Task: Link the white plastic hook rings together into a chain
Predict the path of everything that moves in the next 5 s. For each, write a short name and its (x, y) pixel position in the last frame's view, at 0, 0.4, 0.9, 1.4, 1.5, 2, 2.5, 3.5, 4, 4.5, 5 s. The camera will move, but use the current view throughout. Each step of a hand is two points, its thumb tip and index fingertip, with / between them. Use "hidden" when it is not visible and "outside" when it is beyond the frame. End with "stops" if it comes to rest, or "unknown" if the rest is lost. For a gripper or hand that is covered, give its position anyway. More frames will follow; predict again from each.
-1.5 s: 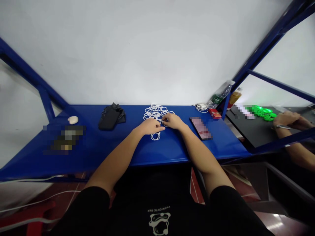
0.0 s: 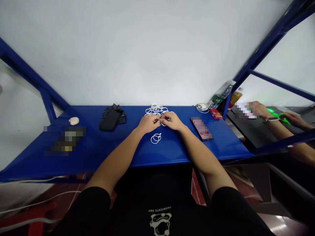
white plastic hook ring: (163, 122) (163, 122) (165, 125) (163, 131) stops
left hand: (159, 121)/(159, 122) (159, 120)/(159, 122) (158, 120)/(160, 122) (158, 121)/(160, 120) (158, 122)/(160, 120) (157, 118)/(161, 116) (157, 116)/(158, 111) (157, 115)/(159, 113) (155, 117)/(157, 113) (157, 114)/(157, 112) (159, 119)/(160, 110)
right hand: (160, 120)/(162, 121) (160, 118)/(162, 122) (162, 122)/(163, 125) (164, 120)/(163, 118) (163, 121)/(162, 120) (162, 119)/(160, 113) (162, 117)/(161, 116) (162, 119)/(160, 112) (161, 116)/(160, 117) (162, 115)/(160, 115) (164, 112)/(162, 111)

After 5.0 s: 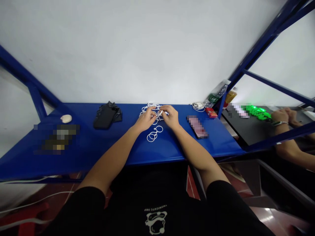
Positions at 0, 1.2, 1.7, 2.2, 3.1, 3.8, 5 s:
white plastic hook ring: (157, 115) (155, 115) (155, 115) (154, 118) (150, 141) stops
left hand: (155, 117)/(156, 108) (155, 114)/(156, 113) (155, 114)/(157, 114) (154, 116)/(157, 116) (157, 122)/(159, 123) (158, 121)/(159, 122) (155, 120)/(155, 117)
right hand: (160, 110)/(158, 110) (156, 115)/(154, 113) (158, 115)/(156, 115) (161, 114)/(160, 114) (165, 116)/(163, 115) (165, 117)/(164, 116) (163, 117)/(161, 118)

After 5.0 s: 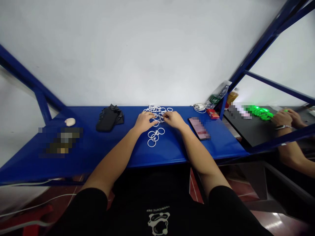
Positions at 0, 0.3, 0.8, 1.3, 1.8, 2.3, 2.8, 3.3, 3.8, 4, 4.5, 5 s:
white plastic hook ring: (163, 121) (167, 127) stops
white plastic hook ring: hidden hidden (150, 118) (155, 117) (157, 117) (156, 118) (149, 134) stops
left hand: (157, 121)/(156, 118) (153, 121)/(153, 119) (151, 117)/(151, 115) (158, 119)/(159, 116) (157, 117)/(157, 117) (156, 116)/(156, 118) (160, 124)/(161, 125) (159, 123)/(161, 122) (158, 119)/(158, 120) (157, 119)/(158, 121) (161, 124)/(160, 126) (161, 124)/(161, 123)
right hand: (165, 119)/(162, 120) (164, 118)/(161, 118) (165, 121)/(160, 119) (162, 116)/(159, 114) (159, 117)/(156, 116) (160, 117)/(157, 117) (167, 115)/(164, 114) (164, 120)/(159, 118) (159, 118)/(157, 119) (159, 118)/(157, 118) (170, 115)/(166, 113) (167, 114)/(165, 109)

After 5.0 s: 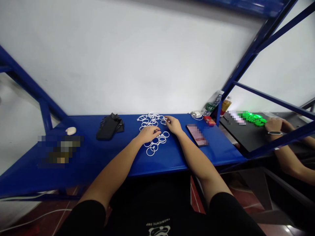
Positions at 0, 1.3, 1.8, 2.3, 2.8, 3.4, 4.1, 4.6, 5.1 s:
white plastic hook ring: hidden hidden (161, 122) (159, 126) (161, 128) (159, 131) (159, 131) hidden hidden
left hand: (160, 132)/(160, 130) (157, 128)/(159, 127) (156, 127)/(157, 125) (157, 126)/(158, 127) (151, 123)/(151, 122) (154, 126)/(153, 126) stops
right hand: (166, 122)/(163, 117) (172, 122)/(168, 119) (162, 123)/(159, 119) (158, 126)/(158, 126) (159, 126)/(158, 126) (168, 124)/(162, 122) (159, 123)/(156, 123) (157, 125)/(156, 126) (157, 125)/(158, 127)

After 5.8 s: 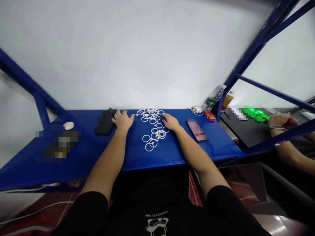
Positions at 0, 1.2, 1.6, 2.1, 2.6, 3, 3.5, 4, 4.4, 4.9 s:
left hand: (134, 113)/(129, 111) (154, 121)/(156, 116) (156, 123)/(156, 122) (154, 121)/(155, 116) (154, 120)/(155, 120) (154, 120)/(155, 120) (153, 118)/(153, 114) (152, 119)/(152, 119) (154, 126)/(155, 122) (152, 124)/(152, 122)
right hand: (163, 120)/(160, 114) (158, 120)/(154, 120) (159, 117)/(156, 114) (157, 119)/(155, 119) (155, 120)/(154, 121) (155, 120)/(156, 123) (156, 119)/(154, 118) (156, 125)/(153, 121) (157, 125)/(154, 122) (156, 124)/(153, 120)

